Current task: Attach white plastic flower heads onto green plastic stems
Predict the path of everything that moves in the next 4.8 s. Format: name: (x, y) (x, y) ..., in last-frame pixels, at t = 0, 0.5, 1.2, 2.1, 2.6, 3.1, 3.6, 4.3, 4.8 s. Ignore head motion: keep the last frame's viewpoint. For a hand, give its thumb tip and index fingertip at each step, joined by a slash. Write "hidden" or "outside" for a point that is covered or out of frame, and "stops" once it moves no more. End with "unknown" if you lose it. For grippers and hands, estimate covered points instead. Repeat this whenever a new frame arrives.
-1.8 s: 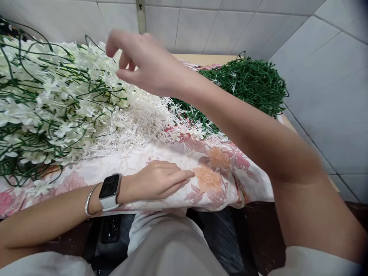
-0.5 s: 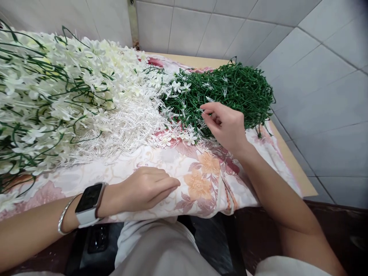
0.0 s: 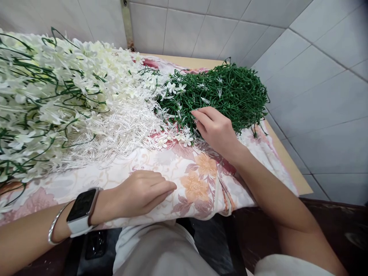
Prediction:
green branched plastic stem: hidden hidden (165, 145) (167, 157) (168, 146) (165, 155) (164, 150) (164, 150) (163, 162)
white plastic flower head: hidden hidden hidden hidden (180, 137) (180, 137) (174, 156) (166, 161) (160, 149)
left hand: (168, 191)/(172, 191) (166, 172)/(172, 170) (162, 157)/(167, 161) (156, 150)/(162, 155) (160, 161)/(164, 158) (156, 159)/(163, 152) (165, 159)/(172, 153) (165, 163)/(168, 154) (158, 153)/(157, 147)
right hand: (201, 120)/(190, 116) (201, 126)/(189, 124) (190, 151)/(180, 150) (177, 153)/(173, 141) (185, 133)/(187, 129) (183, 141)/(180, 140) (186, 170)/(178, 168) (176, 156)/(172, 155) (170, 178)/(172, 184)

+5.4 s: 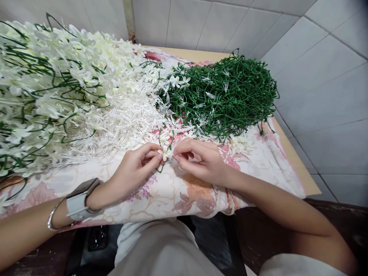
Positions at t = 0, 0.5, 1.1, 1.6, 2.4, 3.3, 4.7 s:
white plastic flower head: (166, 153) (163, 149) (162, 147) (162, 147) (166, 155) (171, 156) (168, 159)
left hand: (163, 157)/(164, 154) (162, 152)/(161, 151) (161, 150)/(160, 149) (162, 151)/(161, 150) (165, 157)/(166, 156) (169, 167)/(171, 156) (167, 161)/(166, 162)
right hand: (178, 157)/(177, 159) (177, 167)/(174, 172) (186, 159)/(188, 160) (185, 151)/(184, 154) (174, 158)/(170, 160) (178, 155)/(177, 156) (175, 161)/(170, 161)

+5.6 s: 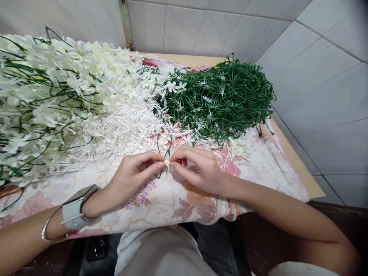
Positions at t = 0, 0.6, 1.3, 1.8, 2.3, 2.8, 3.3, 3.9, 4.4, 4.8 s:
green branched plastic stem: (164, 154) (164, 154) (162, 162) (163, 160) (159, 163) (163, 162) (164, 173) (163, 178) (162, 179) (163, 181)
white plastic flower head: (167, 163) (168, 164) (177, 147) (173, 150) (164, 174) (176, 152) (169, 160) (168, 165) stops
left hand: (165, 166)/(167, 164) (163, 167)/(166, 165) (153, 159)/(156, 153) (159, 162)/(162, 150) (161, 157)/(162, 150) (156, 157)/(164, 151) (163, 164)/(159, 173) (162, 169)/(158, 181) (160, 167)/(158, 178) (161, 169)/(161, 176)
right hand: (175, 162)/(171, 165) (172, 164)/(171, 167) (181, 150)/(181, 149) (174, 151)/(176, 151) (172, 173)/(170, 178) (184, 152)/(181, 154) (176, 160)/(176, 164) (172, 163)/(170, 166) stops

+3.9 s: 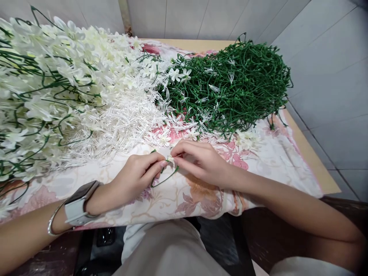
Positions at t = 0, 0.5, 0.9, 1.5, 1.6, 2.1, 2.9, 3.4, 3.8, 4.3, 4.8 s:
green branched plastic stem: (166, 173) (165, 175) (166, 177) (165, 179) (165, 180) (165, 180) (165, 171) (166, 168) (159, 178) stops
white plastic flower head: (171, 159) (169, 160) (170, 160) (169, 162) (169, 162) (169, 161) (173, 174) (174, 175) (176, 178) stops
white plastic flower head: hidden hidden hidden hidden hidden (168, 141) (168, 141) (171, 142) (170, 160) (168, 155) (168, 155)
left hand: (164, 164)/(160, 176) (162, 162)/(160, 173) (163, 164)/(163, 171) (162, 164)/(159, 177) (162, 165)/(158, 177) (164, 164)/(160, 175) (166, 178)/(163, 186) (166, 173)/(170, 169) (164, 163)/(168, 157) (163, 160)/(163, 163) (164, 159)/(162, 166)
right hand: (175, 158)/(173, 161) (174, 160)/(171, 161) (174, 159)/(172, 161) (173, 159)/(171, 164) (173, 160)/(170, 165) (173, 158)/(170, 161) (185, 144)/(186, 150) (178, 145)/(175, 147) (178, 161)/(173, 162) (179, 140)/(174, 139) (179, 158)/(177, 160)

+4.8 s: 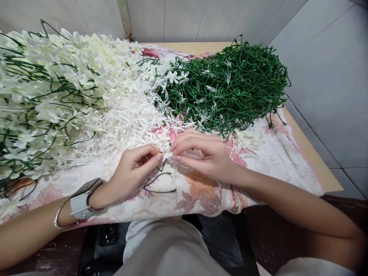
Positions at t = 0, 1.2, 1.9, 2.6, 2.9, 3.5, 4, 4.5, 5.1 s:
green branched plastic stem: (158, 175) (158, 175) (158, 175) (158, 175) (158, 175) (163, 160) stops
left hand: (163, 157)/(161, 164) (166, 160)/(166, 161) (161, 160)/(161, 162) (162, 161)/(163, 162) (168, 183)/(165, 180) (163, 158)/(163, 158) (163, 161)/(165, 158) (163, 161)/(164, 162) (162, 162)/(163, 162)
right hand: (177, 156)/(175, 158) (173, 157)/(172, 159) (173, 157)/(169, 159) (172, 160)/(170, 162) (176, 152)/(173, 157) (180, 150)/(175, 154) (177, 155)/(172, 158) (172, 158)/(170, 162) (171, 157)/(168, 162)

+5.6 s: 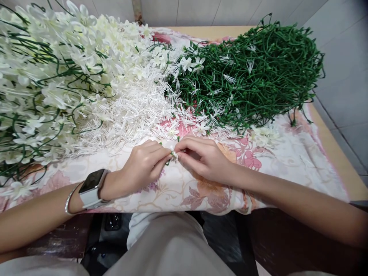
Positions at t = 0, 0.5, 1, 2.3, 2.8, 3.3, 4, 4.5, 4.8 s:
green branched plastic stem: (170, 158) (169, 160) (169, 152) (176, 147) (173, 148) (176, 159) stops
white plastic flower head: (175, 155) (174, 157) (185, 136) hidden hidden hidden hidden hidden hidden
white plastic flower head: hidden hidden hidden hidden (175, 132) (173, 134) (173, 145) stops
left hand: (169, 156)/(169, 159) (167, 156)/(168, 164) (171, 156)/(177, 136) (168, 154)/(170, 154) (158, 155)/(170, 151) (158, 161)/(169, 163) (166, 145)/(166, 146) stops
right hand: (180, 152)/(177, 156) (178, 154)/(176, 159) (192, 139)/(190, 139) (193, 130)/(190, 136) (188, 153)/(188, 157) (180, 137)/(180, 139) (185, 145)/(181, 149) (182, 145)/(178, 150) (183, 140)/(178, 145)

